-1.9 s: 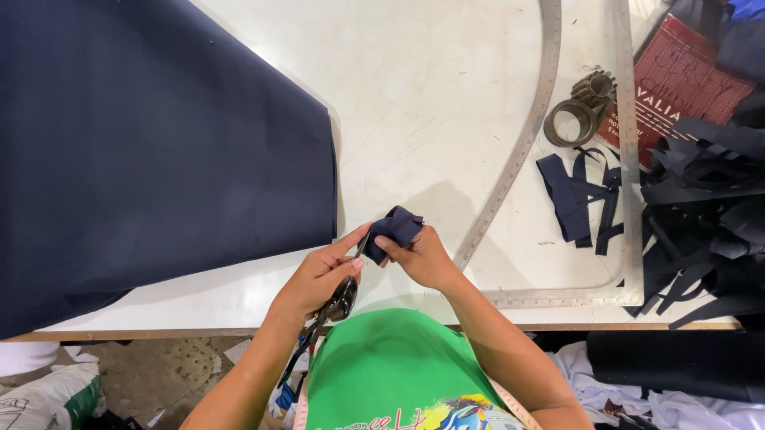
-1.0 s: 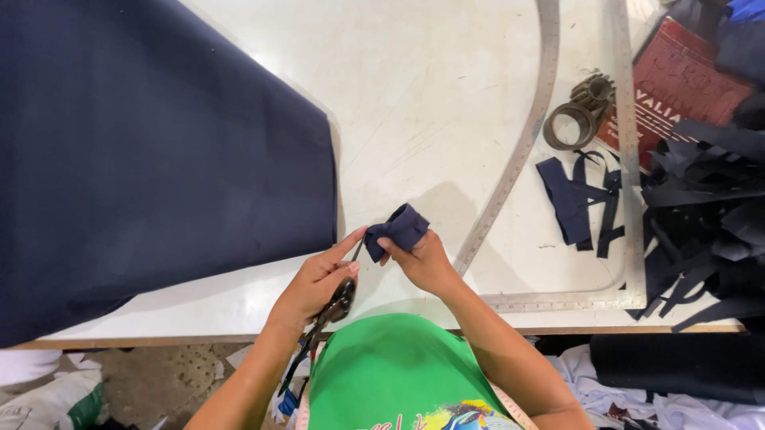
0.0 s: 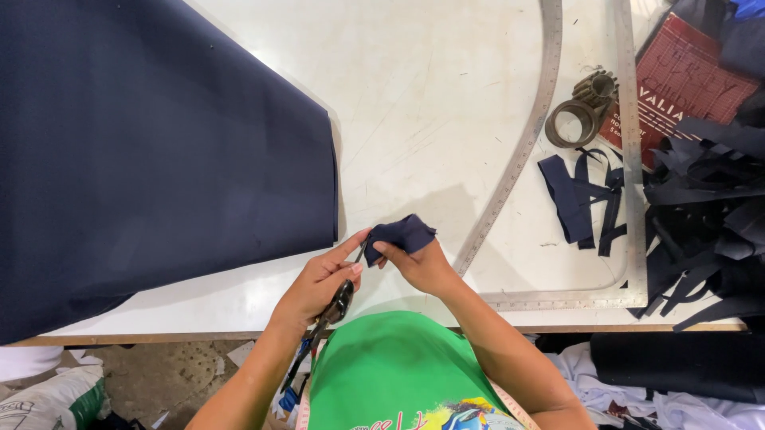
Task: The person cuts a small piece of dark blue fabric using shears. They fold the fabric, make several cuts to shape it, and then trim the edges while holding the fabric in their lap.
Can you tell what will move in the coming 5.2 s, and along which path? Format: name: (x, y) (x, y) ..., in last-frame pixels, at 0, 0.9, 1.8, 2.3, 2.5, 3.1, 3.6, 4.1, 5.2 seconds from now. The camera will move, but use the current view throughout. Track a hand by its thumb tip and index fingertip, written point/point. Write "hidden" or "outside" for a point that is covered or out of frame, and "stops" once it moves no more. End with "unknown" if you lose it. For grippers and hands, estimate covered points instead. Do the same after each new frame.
right hand: (376, 238)/(375, 251) (375, 239)/(377, 258) (377, 245)/(384, 265) (371, 241)/(373, 258) (375, 236)/(370, 247) (373, 240)/(369, 247) (377, 238)/(372, 248) (376, 241)/(373, 251) (370, 242)/(368, 253)

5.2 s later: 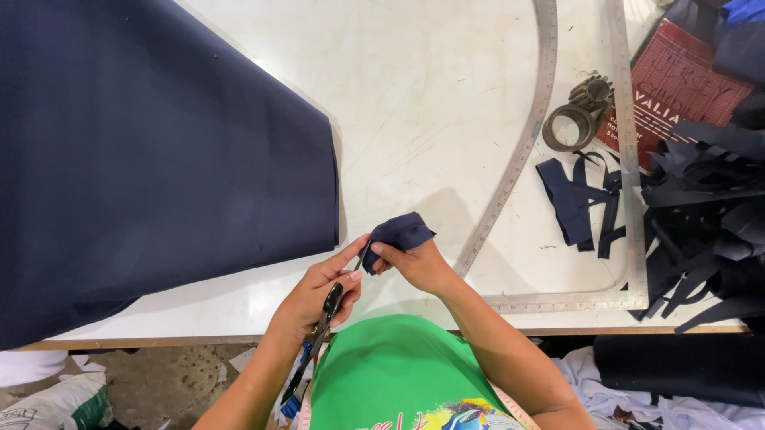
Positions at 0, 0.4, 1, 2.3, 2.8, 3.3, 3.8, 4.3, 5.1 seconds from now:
black-handled metal shears: (329, 311) (321, 306) (330, 313) (331, 309) (329, 309) (320, 305) (324, 309) (314, 302) (328, 307)

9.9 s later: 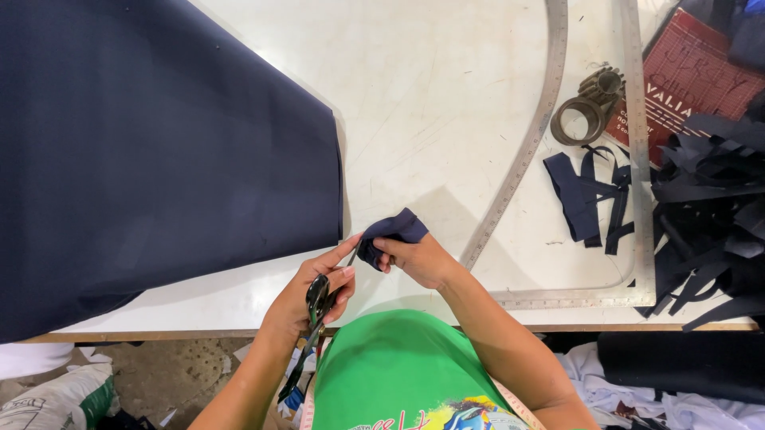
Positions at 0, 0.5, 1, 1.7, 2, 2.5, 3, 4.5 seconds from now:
black-handled metal shears: (317, 305) (327, 310) (333, 307) (327, 307) (284, 280) (257, 188) (249, 201) (249, 201)
small dark blue fabric piece: (392, 232) (393, 229) (392, 228) (388, 233) (423, 261) outside outside hidden
left hand: (348, 272)/(361, 237) (352, 275)/(364, 237) (354, 274)/(362, 232) (349, 280)/(359, 240) (291, 252)/(294, 220) (264, 165)/(260, 135) (247, 179)/(251, 158) (360, 284)/(368, 267)
right hand: (371, 241)/(372, 245) (374, 240)/(372, 245) (364, 246)/(370, 249) (367, 248)/(371, 256) (421, 280)/(417, 275) outside outside unknown

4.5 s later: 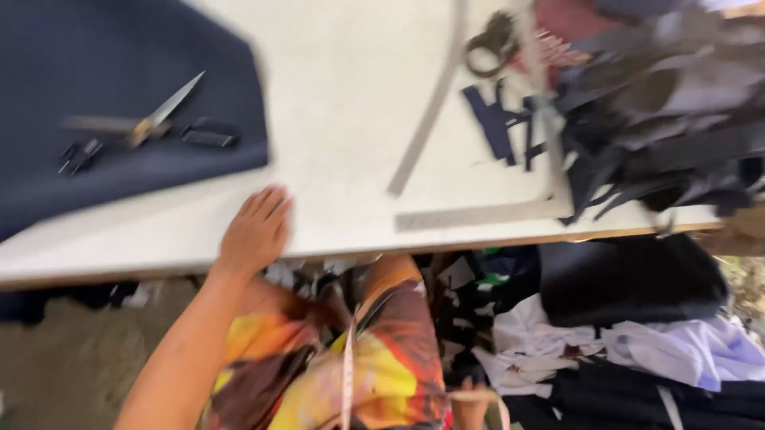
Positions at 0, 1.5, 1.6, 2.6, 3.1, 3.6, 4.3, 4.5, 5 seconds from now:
black-handled metal shears: (148, 129) (87, 158) (46, 220) outside outside outside outside outside outside
small dark blue fabric piece: hidden (346, 195) (364, 196) hidden hidden hidden hidden hidden (360, 340)
left hand: (282, 228)/(289, 207) (74, 115)/(38, 66) (18, 174)/outside outside outside outside outside/(236, 388) outside/(235, 389) (322, 416)/(318, 375)

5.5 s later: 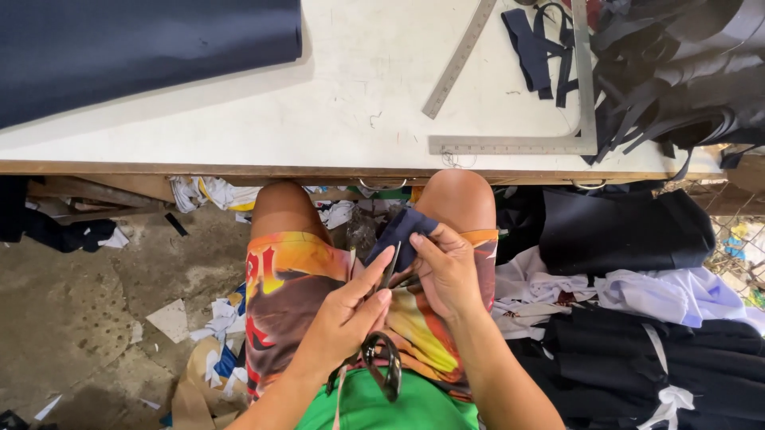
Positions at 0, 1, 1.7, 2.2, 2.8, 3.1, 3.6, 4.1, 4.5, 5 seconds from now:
black-handled metal shears: (373, 334) (355, 318) (352, 320) (345, 320) (328, 316) (310, 307) (312, 309) (312, 308) (316, 308) (309, 310)
small dark blue fabric piece: (403, 236) (377, 225) (387, 228) (382, 228) (375, 229) (371, 239) (375, 224) (369, 222) (376, 213) (371, 219)
left hand: (384, 293)/(388, 244) (367, 278)/(376, 239) (365, 280)/(370, 229) (360, 275)/(364, 227) (354, 269)/(365, 231) (346, 265)/(359, 229) (344, 268)/(355, 226) (345, 265)/(356, 226) (348, 265)/(355, 224) (342, 268)/(351, 229)
right hand: (414, 236)/(412, 234) (399, 232)/(396, 240) (390, 241)/(393, 257) (390, 241)/(393, 258) (378, 233)/(376, 241) (373, 229)/(374, 238) (376, 234)/(373, 240) (368, 231)/(367, 236) (367, 229)/(367, 234) (359, 238)/(355, 236)

